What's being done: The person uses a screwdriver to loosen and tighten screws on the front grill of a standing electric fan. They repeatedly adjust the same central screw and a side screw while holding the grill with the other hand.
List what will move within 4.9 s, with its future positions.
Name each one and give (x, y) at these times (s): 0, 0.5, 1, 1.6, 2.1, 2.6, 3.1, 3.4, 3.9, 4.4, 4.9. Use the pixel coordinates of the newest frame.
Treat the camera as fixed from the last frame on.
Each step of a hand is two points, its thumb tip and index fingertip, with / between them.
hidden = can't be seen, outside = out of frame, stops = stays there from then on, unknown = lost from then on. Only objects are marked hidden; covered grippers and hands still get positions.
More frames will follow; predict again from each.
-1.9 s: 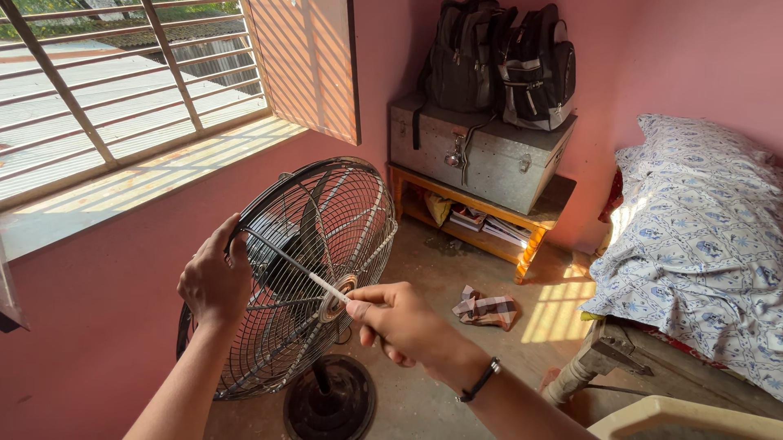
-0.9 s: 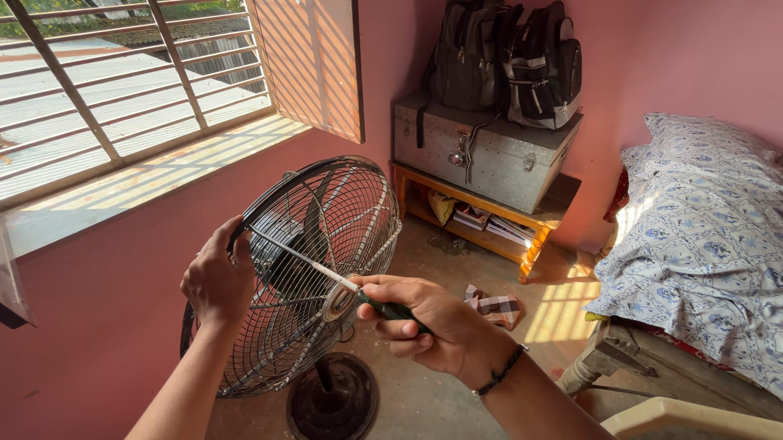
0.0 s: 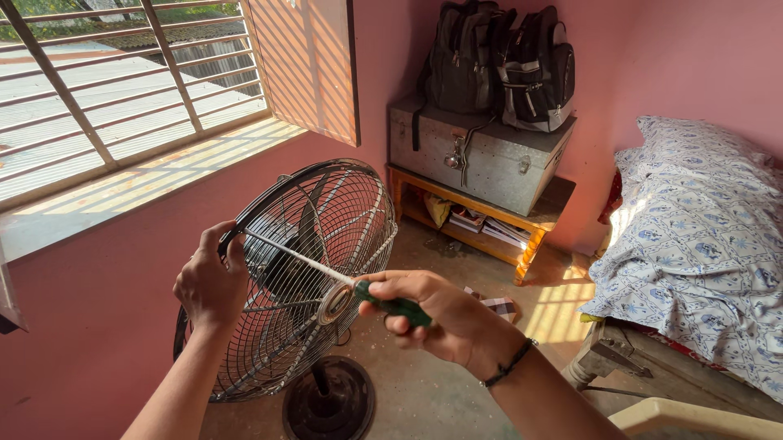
right hand: (381, 287)/(362, 288) (362, 322)/(349, 285) (377, 289)/(367, 317) (364, 295)/(361, 313) (362, 298)/(359, 318) (374, 298)/(355, 305) (380, 296)/(357, 270) (363, 298)/(363, 313) (358, 299)/(356, 317) stops

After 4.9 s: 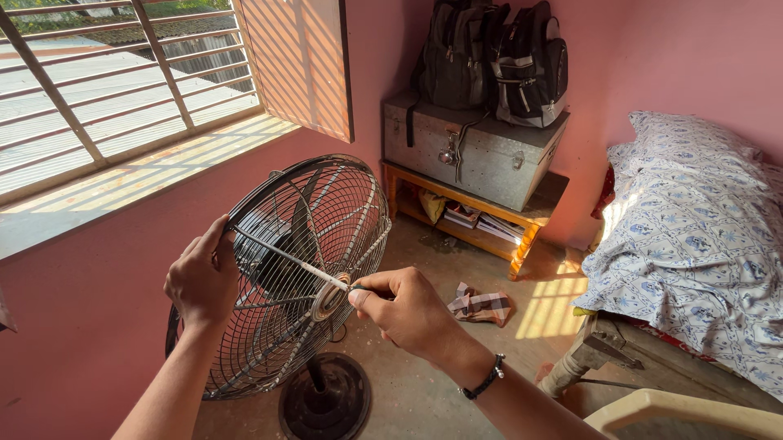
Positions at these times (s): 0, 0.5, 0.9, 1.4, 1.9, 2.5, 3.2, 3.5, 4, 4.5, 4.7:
right hand: (353, 294)/(352, 310) (338, 280)/(335, 290) (353, 310)/(334, 272) (369, 280)/(366, 287) (341, 317)/(340, 286) (350, 295)/(342, 306) (355, 297)/(353, 282) (350, 296)/(348, 278) (351, 298)/(347, 287) (373, 309)/(354, 272) (360, 304)/(363, 285)

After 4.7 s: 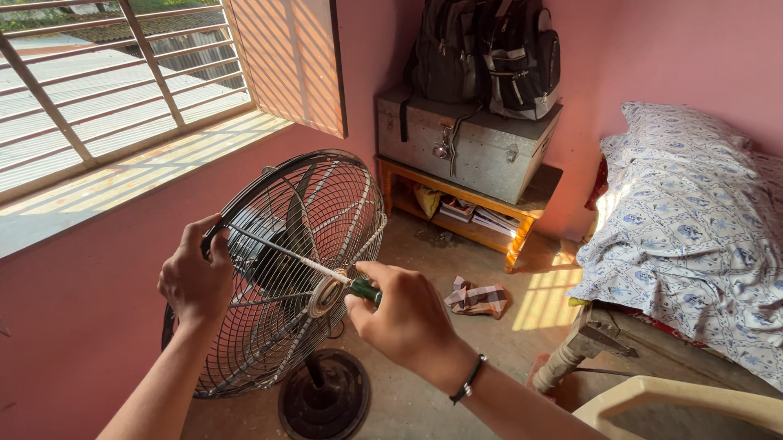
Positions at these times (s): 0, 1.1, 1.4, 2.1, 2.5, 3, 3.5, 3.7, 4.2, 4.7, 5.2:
green-handled screwdriver: (308, 263) (313, 268) (311, 268) (353, 212) (267, 190) (243, 189) (250, 191) (260, 188) (259, 187) (269, 190) (264, 192)
standing fan with wire grill: (281, 271) (285, 271) (283, 272) (276, 276) (274, 284) (254, 271) (241, 264) stops
left hand: (224, 232)/(215, 222) (227, 231)/(218, 221) (227, 229)/(217, 219) (208, 220)/(219, 219) (238, 230)/(249, 222) (232, 251)/(244, 240) (232, 256)/(245, 244) (230, 251)/(246, 245) (233, 249)/(248, 242) (245, 245)/(254, 239) (247, 246)/(256, 240)
right hand: (355, 298)/(357, 279) (347, 293)/(341, 292) (345, 301)/(336, 286) (377, 274)/(380, 255) (269, 246)/(275, 257) (239, 244)/(249, 243) (242, 254)/(253, 242) (248, 259)/(260, 249) (244, 257)/(255, 247) (250, 256)/(261, 246) (245, 251)/(257, 247)

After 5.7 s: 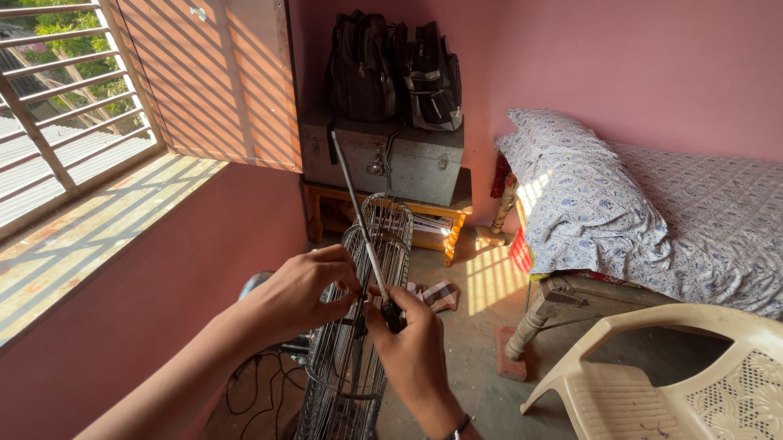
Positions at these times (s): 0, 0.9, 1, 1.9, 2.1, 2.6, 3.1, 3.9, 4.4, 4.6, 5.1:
green-handled screwdriver: (365, 236) (414, 289) (419, 289) (460, 321) (458, 320) (446, 316) (453, 312) (450, 302) (431, 306) (430, 306) (419, 305)
standing fan with wire grill: (355, 318) (358, 303) (363, 305) (371, 321) (370, 324) (366, 326) (364, 329) (360, 325) stops
left hand: (352, 297)/(353, 291) (362, 293)/(348, 295) (359, 292)/(346, 292) (332, 289)/(328, 297) (330, 290)/(324, 298) (326, 294)/(316, 284) (323, 296)/(314, 286) (321, 294)/(307, 300) (317, 290)/(303, 303) stops
right hand: (366, 306)/(371, 291) (411, 291)/(409, 288) (421, 300)/(410, 276) (447, 323)/(418, 294) (441, 321)/(413, 292) (433, 320)/(405, 294) (427, 307)/(416, 299) (431, 300)/(415, 295) (427, 308)/(405, 295) (421, 307)/(399, 294) (415, 308)/(395, 294)

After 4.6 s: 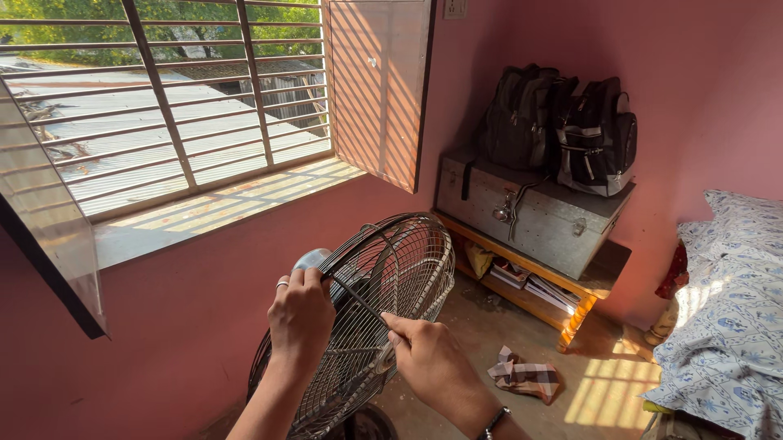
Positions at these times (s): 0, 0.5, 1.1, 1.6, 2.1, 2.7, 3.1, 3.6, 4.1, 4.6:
green-handled screwdriver: (401, 334) (400, 331) (406, 347) (417, 337) (420, 335) (407, 335) (390, 365) (398, 361) (404, 346) (407, 342)
left hand: (328, 278)/(317, 284) (329, 277)/(318, 284) (331, 281)/(321, 263) (332, 280)/(319, 264) (331, 277)/(323, 281) (335, 271)/(327, 276) (343, 274)/(328, 277) (338, 268)/(322, 272) (325, 275)/(321, 267) (321, 276)/(318, 289)
right hand: (387, 328)/(381, 310) (391, 330)/(386, 312) (391, 332)/(373, 330) (406, 332)/(411, 350) (406, 327)/(404, 313) (394, 338)/(390, 319) (385, 375)/(373, 336) (433, 392)/(397, 353) (438, 370)/(416, 355) (440, 364)/(417, 349)

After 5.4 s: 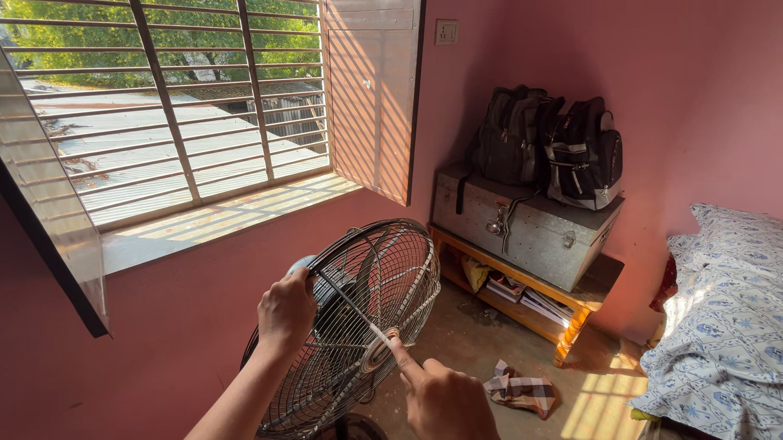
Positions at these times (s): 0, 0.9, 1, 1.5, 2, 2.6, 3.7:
left hand: (311, 275)/(307, 283) (310, 279)/(309, 264) stops
right hand: (410, 385)/(398, 342) (418, 361)/(404, 354) (412, 370)/(407, 355) (418, 355)/(404, 366) (405, 370)/(410, 346) (408, 365)/(410, 350) (405, 361)/(416, 367)

